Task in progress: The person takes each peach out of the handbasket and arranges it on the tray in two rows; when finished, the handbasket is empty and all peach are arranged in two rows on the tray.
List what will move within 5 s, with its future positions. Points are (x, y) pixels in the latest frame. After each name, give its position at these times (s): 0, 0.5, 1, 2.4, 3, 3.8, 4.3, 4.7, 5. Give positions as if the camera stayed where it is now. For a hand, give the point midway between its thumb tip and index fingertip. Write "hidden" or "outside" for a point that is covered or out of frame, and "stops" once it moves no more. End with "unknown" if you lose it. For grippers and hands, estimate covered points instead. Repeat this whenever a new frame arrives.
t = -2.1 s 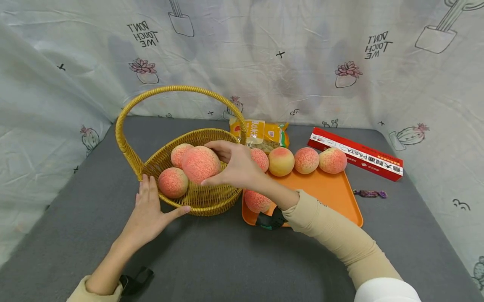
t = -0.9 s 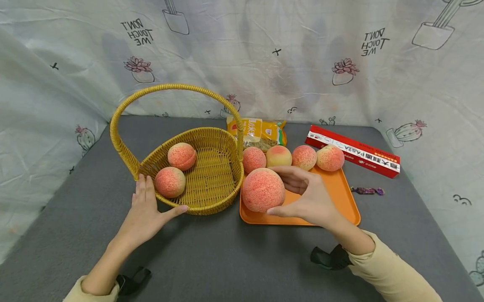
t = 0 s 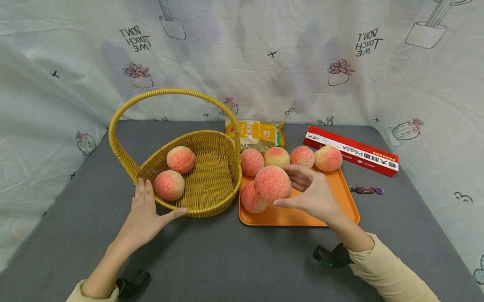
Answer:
pink peach: (272, 185) (270, 192) (271, 197) (281, 197) stops
pink and yellow peach: (169, 185) (169, 185) (169, 185) (169, 185) (169, 185) (168, 187) (173, 185) (176, 164) (190, 165)
right hand: (275, 185) (272, 193) (271, 196) (283, 199) (235, 172) (158, 185) (166, 184) (171, 165) (191, 163)

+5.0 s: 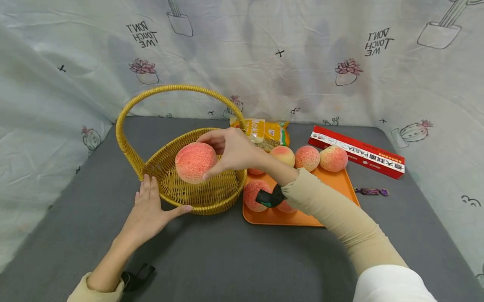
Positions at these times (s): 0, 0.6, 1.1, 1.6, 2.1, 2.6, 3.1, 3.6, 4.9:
pink and yellow peach: (196, 163) (278, 172) (318, 177) (324, 192) (318, 198) stops
right hand: (197, 160) (282, 169) (322, 176) (323, 192) (317, 196) (315, 195) (315, 183) (249, 180) (196, 150)

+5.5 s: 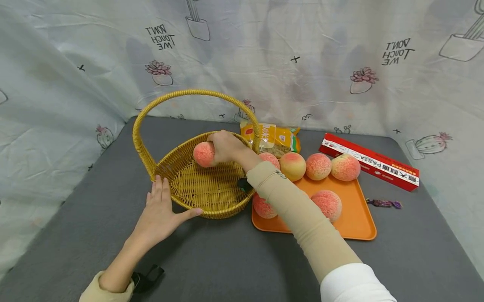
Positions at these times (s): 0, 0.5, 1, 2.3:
pink and cream peach: (206, 154) (207, 159) (270, 169) (364, 202)
right hand: (204, 156) (209, 158) (275, 168) (370, 206)

